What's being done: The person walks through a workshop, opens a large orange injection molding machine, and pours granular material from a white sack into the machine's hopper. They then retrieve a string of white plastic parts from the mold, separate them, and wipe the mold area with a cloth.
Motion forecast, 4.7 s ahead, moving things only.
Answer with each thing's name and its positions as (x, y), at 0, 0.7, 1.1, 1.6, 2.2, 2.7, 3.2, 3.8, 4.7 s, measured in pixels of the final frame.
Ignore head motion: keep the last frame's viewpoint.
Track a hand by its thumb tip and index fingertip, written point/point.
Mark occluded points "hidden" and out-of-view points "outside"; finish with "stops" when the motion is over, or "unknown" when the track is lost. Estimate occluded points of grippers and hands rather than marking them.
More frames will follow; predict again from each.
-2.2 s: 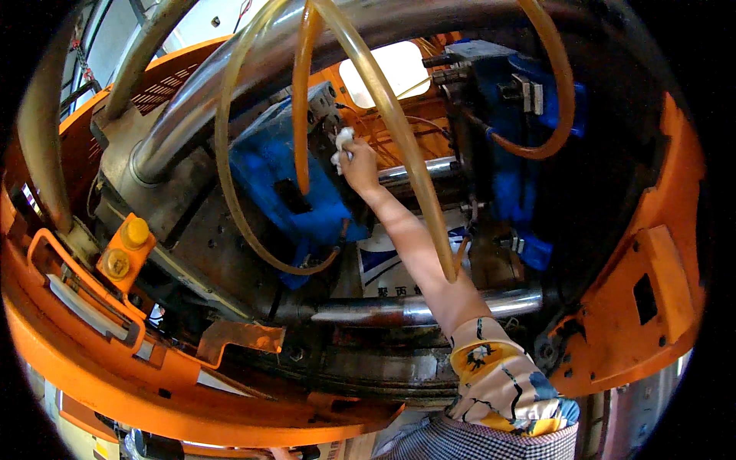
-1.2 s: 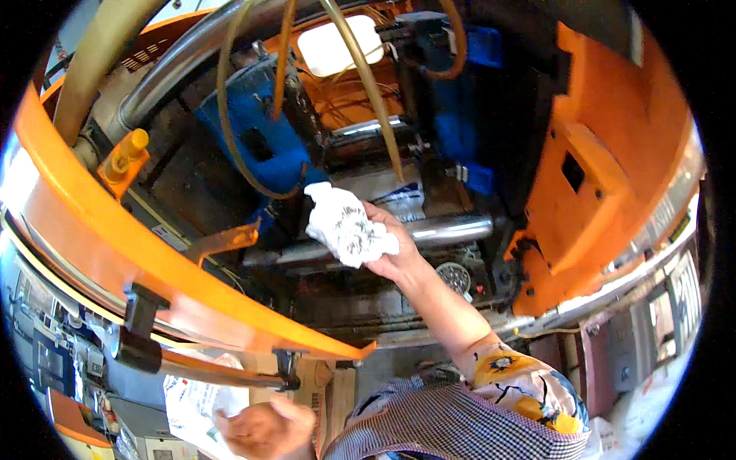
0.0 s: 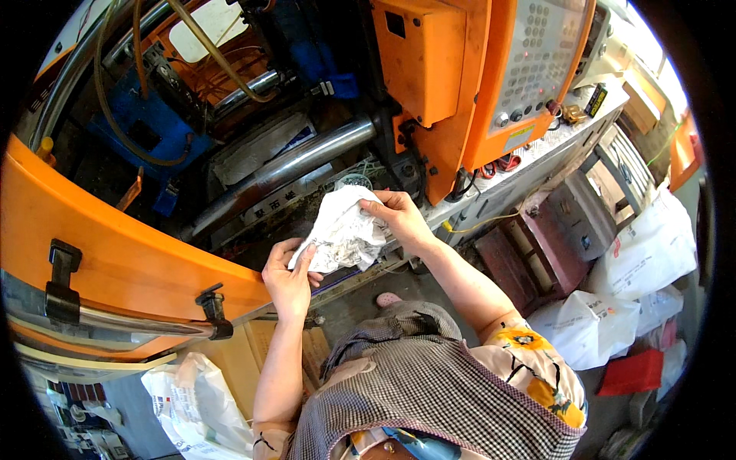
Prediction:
white wiping cloth: (343, 231) (322, 244) (305, 227) (204, 92) (169, 69) (166, 72) (170, 73) (190, 71) (182, 90)
left hand: (311, 246)/(306, 249) (296, 241)/(297, 229) (275, 229)/(280, 218) (232, 337)/(200, 310) (180, 319)/(143, 323) (180, 327)/(141, 337) (176, 324)/(137, 336) (165, 323)/(129, 337) (161, 325)/(129, 339)
right hand: (362, 206)/(353, 209) (351, 238)/(354, 208) (326, 214)/(323, 205) (211, 99)/(211, 85) (176, 78)/(168, 72) (177, 84)/(170, 67) (180, 84)/(174, 67) (195, 79)/(194, 61) (191, 100)/(187, 76)

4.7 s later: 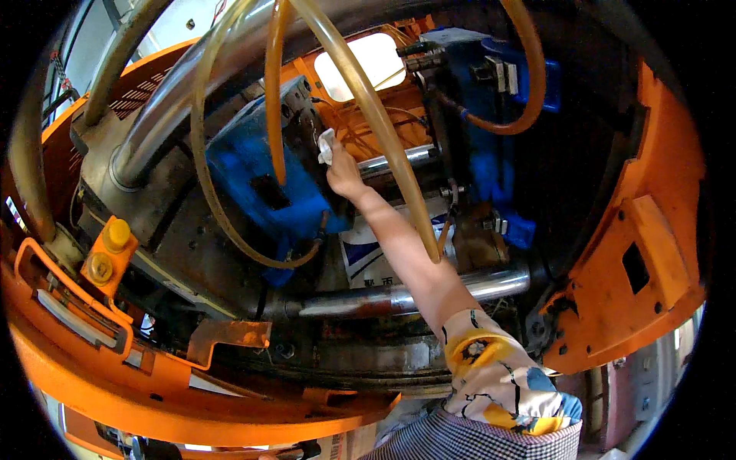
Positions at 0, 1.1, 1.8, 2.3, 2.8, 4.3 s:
white wiping cloth: (327, 146) (351, 151) (341, 149) (340, 154) (334, 151) (367, 186)
right hand: (335, 163)/(336, 131) (365, 162)/(360, 149) (344, 160)/(344, 147) (341, 163)/(341, 153) (335, 161)/(337, 149) (359, 171)/(366, 166)

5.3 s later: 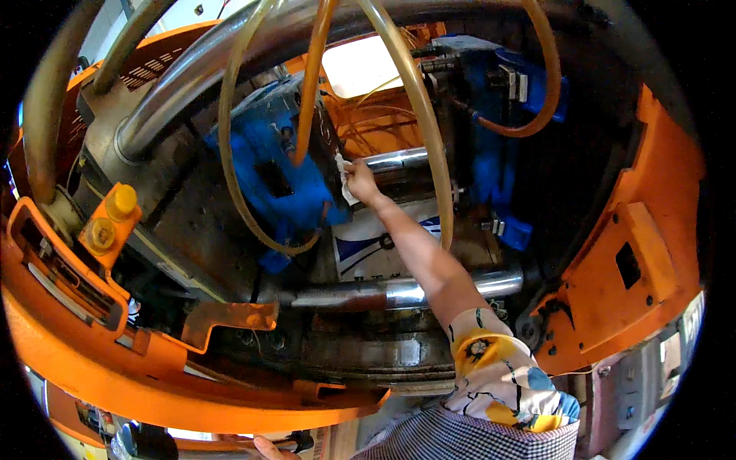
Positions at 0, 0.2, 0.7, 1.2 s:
white wiping cloth: (345, 181) (353, 179) (347, 192) (465, 394)
left hand: (260, 438)/(232, 432) (256, 436)/(222, 424) (256, 431)/(218, 416) (277, 408)/(271, 399)
right hand: (344, 173)/(343, 166) (345, 175)/(347, 170) (347, 180)/(346, 170) (478, 397)/(479, 382)

